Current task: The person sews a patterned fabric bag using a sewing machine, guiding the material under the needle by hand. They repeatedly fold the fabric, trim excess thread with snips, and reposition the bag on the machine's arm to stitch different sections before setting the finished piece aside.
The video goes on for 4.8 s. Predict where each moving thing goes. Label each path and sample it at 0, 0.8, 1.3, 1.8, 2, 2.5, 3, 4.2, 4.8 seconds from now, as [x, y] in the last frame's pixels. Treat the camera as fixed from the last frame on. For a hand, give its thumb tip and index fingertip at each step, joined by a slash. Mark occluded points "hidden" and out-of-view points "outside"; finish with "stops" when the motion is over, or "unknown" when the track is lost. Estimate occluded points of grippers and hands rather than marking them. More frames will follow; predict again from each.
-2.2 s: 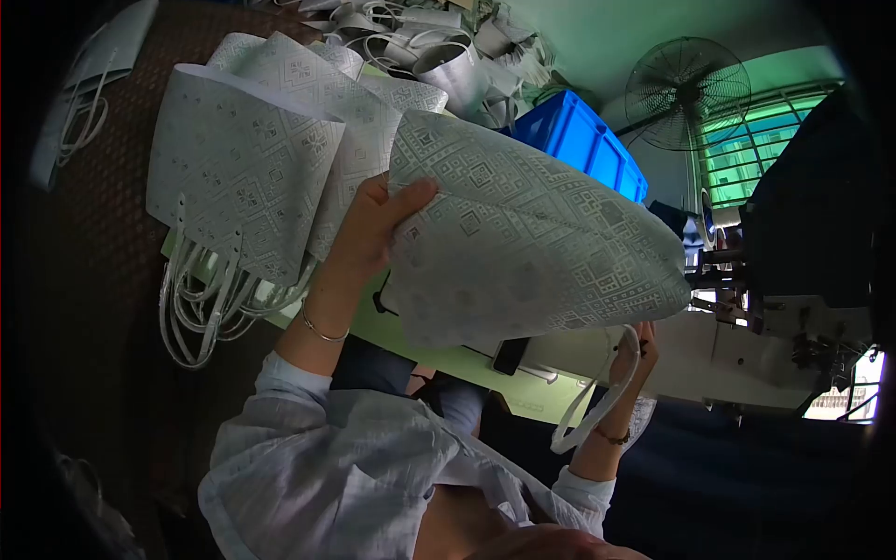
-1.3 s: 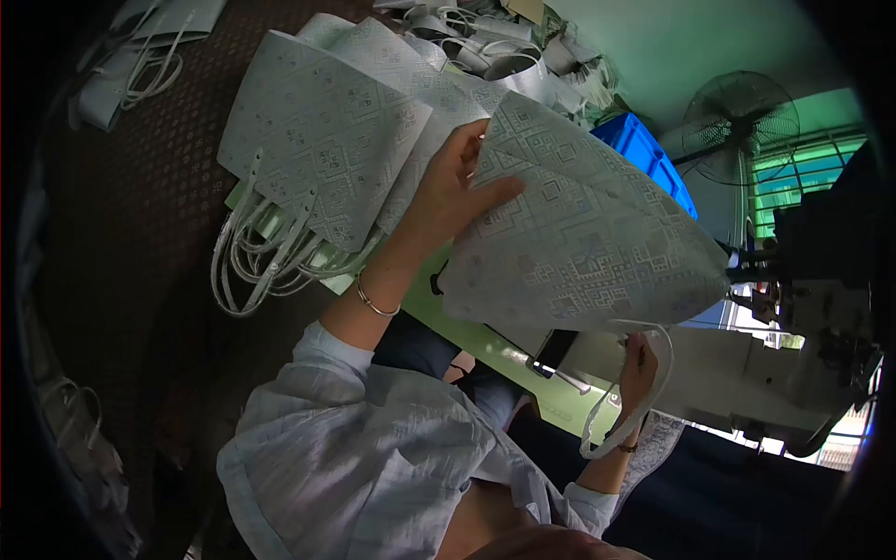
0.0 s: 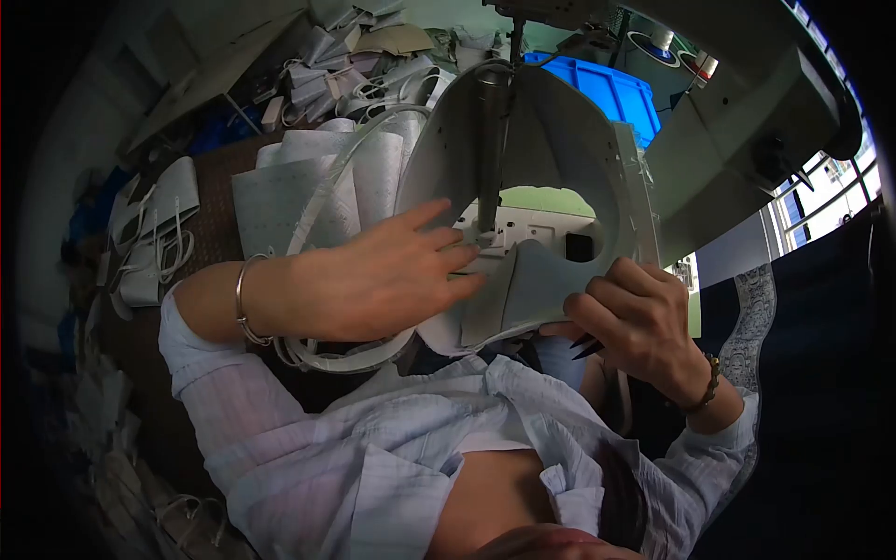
white patterned bag with handles: [539, 182] [497, 181] [490, 171] [490, 175] [493, 172] [498, 166] [503, 166] [509, 126] [507, 104]
black thread snips: [588, 344] [630, 118] [611, 99] [615, 101] [610, 133] [588, 228] [553, 331] [584, 289] [590, 252]
left hand: [404, 317]/[479, 288] [496, 91]/[490, 75] [487, 72]/[479, 70] [488, 74]/[480, 73] [490, 69]/[480, 69] [497, 67]/[481, 70] [501, 59]/[485, 58] [461, 235]/[471, 228] [467, 195]/[480, 186]
right hand: [565, 321]/[589, 310] [590, 107]/[618, 135] [571, 88]/[595, 112] [572, 90]/[591, 111] [574, 81]/[589, 104] [537, 285]/[546, 256] [532, 306]/[531, 296] [555, 260]/[552, 244] [562, 230]/[561, 207]

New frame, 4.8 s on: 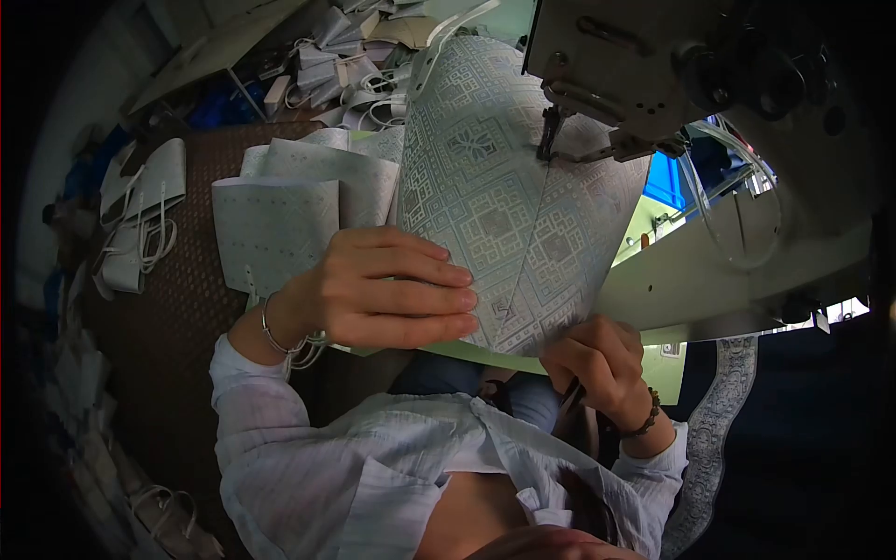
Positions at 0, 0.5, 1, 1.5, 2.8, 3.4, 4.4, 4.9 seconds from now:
white patterned bag with handles: [518, 199] [519, 182] [521, 156] [530, 145] [525, 146] [510, 143] [481, 189] [607, 245]
white patterned bag with handles: [276, 231] [276, 231] [276, 231] [276, 231] [276, 231] [276, 231] [289, 265] [410, 365]
black thread snips: [571, 398] [588, 360] [599, 316] [616, 274] [618, 212] [615, 219] [531, 283] [590, 305]
left hand: [448, 321]/[463, 323] [463, 289]/[476, 289] [475, 244]/[492, 243] [482, 202]/[498, 198] [487, 141]/[520, 140] [487, 145]/[518, 140] [314, 228]/[302, 215] [429, 283]/[417, 243]
right hand: [549, 357]/[554, 346] [568, 321]/[570, 309] [575, 275]/[582, 272] [592, 238]/[595, 227] [595, 187]/[591, 169] [597, 194]/[590, 173] [503, 272]/[500, 254] [518, 293]/[527, 301]

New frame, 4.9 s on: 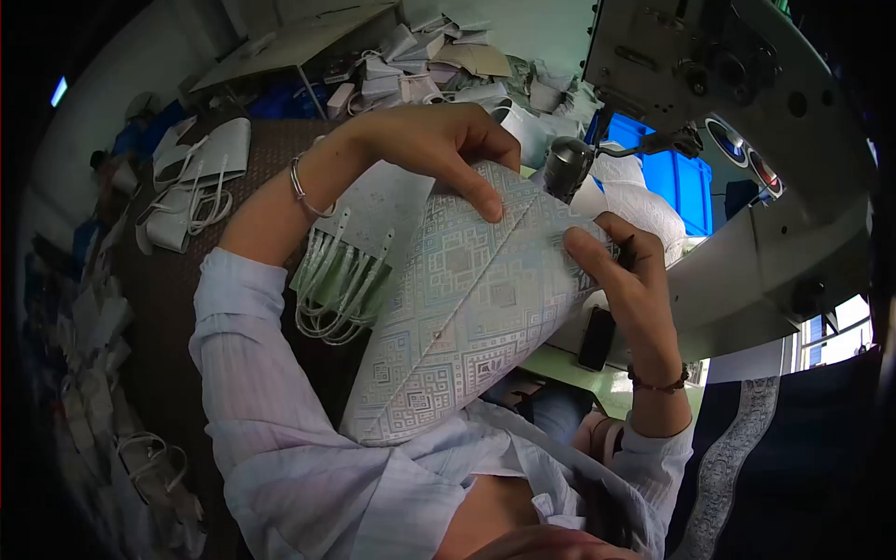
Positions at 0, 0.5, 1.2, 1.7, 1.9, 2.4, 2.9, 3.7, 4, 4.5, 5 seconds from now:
white patterned bag with handles: [637, 207] [637, 207] hidden hidden hidden hidden [641, 233] [517, 52] [534, 48] [534, 48] hidden
white patterned bag with handles: [469, 301] [543, 282] [548, 273] [550, 269] [550, 270] [543, 271] [537, 266] [537, 266] [536, 272] [536, 281] [522, 264]
left hand: [502, 220]/[491, 199] [575, 154]/[556, 147] [575, 152]/[558, 147] [577, 149]/[560, 143] [577, 140]/[565, 139] [571, 137]/[557, 138] [589, 182]/[604, 172] outside [505, 255]/[538, 96] [472, 481]/[570, 361] [470, 400]/[498, 372]
right hand: [569, 238]/[574, 255] [614, 182]/[622, 209] [616, 183]/[625, 209] [619, 179]/[630, 205] [621, 179]/[627, 200] [615, 175]/[619, 185] [653, 204]/[660, 180] [641, 237]/[646, 223] [560, 293]/[552, 297] [567, 277]/[558, 279] [663, 295]/[656, 288]

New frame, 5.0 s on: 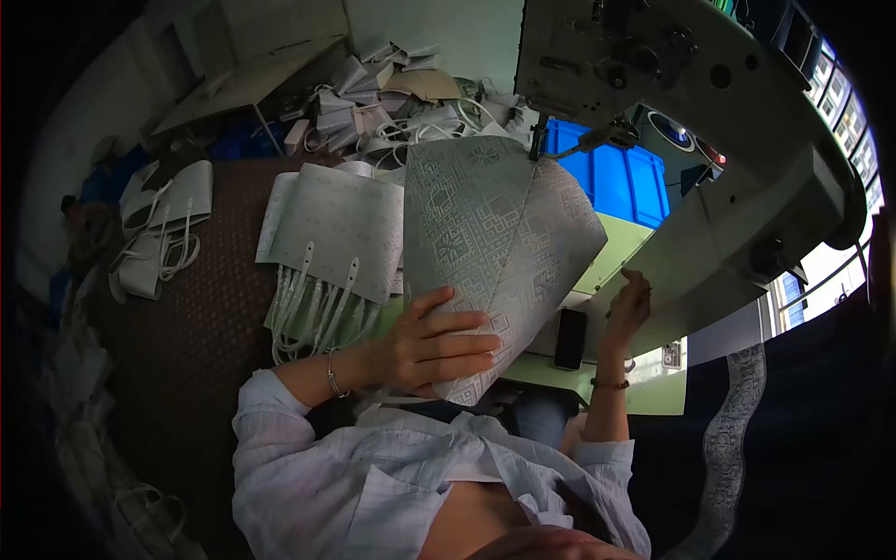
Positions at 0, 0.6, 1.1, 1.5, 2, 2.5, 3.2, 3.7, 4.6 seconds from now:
white patterned bag with handles: [493, 259] [513, 281] [510, 276] [512, 264] [516, 244] [520, 223] [525, 199] [524, 192] [517, 186]
black thread snips: hidden [541, 411] [555, 403] [560, 391] [570, 386] [582, 366] [590, 337] [598, 304] [610, 251]
left hand: [465, 391]/[486, 359] [445, 402]/[457, 402] [439, 392]/[453, 401] [442, 372]/[454, 375] [447, 340]/[460, 344] [459, 306]/[474, 306] [465, 254]/[486, 253] [472, 224]/[490, 224] [479, 175]/[505, 172]
right hand: [629, 277]/[621, 272] [509, 409]/[509, 411] [524, 407]/[524, 408] [527, 386]/[523, 382] [540, 370]/[538, 352] [558, 343]/[555, 319] [580, 313]/[566, 274] [587, 288]/[574, 244] [603, 246]/[579, 195]

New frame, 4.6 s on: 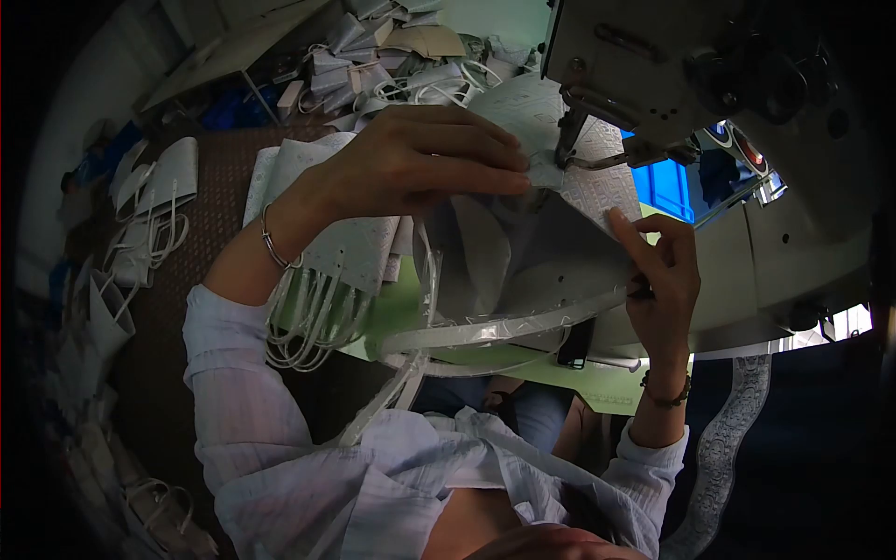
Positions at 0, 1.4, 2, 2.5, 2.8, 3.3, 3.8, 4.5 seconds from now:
white patterned bag with handles: [532, 217] [509, 268] [512, 280] [527, 359] [506, 318] [511, 293] [518, 298] [523, 287]
black thread snips: [640, 290] hidden [567, 425] [631, 463] [657, 258] [653, 213] [664, 211] [655, 323]
left hand: [479, 185]/[515, 187] [430, 374]/[426, 365] [438, 353]/[438, 350] [451, 400]/[456, 383] [518, 207]/[503, 182] [533, 161]/[508, 148] [534, 156]/[507, 145] [541, 140]/[509, 134]
right hand: [630, 274]/[613, 219] [560, 386]/[559, 383] [569, 419]/[567, 411] [597, 418]/[628, 422] [615, 235]/[618, 212] [613, 205]/[612, 192] [618, 198]/[617, 185] [612, 282]/[634, 249]

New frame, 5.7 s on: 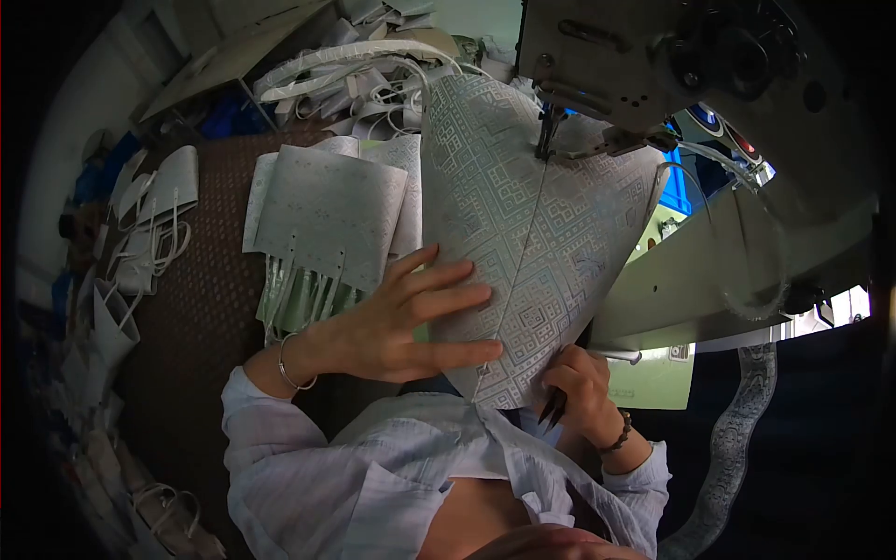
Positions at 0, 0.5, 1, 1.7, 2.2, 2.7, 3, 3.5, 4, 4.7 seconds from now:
white patterned bag with handles: [532, 238] [530, 224] [527, 208] [535, 185] [535, 168] [533, 164] [533, 155] [532, 152] [526, 154] [507, 186]
black thread snips: [553, 406] [572, 390] [590, 374] [613, 335] [619, 294] [627, 253] [629, 230] [625, 208] [621, 211] [578, 230]
left hand: [454, 384]/[487, 338] [441, 349]/[454, 355] [449, 319]/[465, 321] [465, 272]/[482, 273] [475, 233]/[491, 231] [483, 193]/[500, 190] [486, 174]/[505, 168] [490, 150]/[516, 146] [482, 150]/[511, 145] [446, 162]/[436, 141]
right hand: [535, 381]/[545, 373] [548, 368]/[563, 353] [559, 348]/[576, 324] [589, 309]/[600, 279] [602, 274]/[608, 241] [611, 241]/[614, 212] [615, 222]/[614, 192] [621, 203]/[611, 169] [620, 205]/[607, 173] [571, 225]/[568, 197]

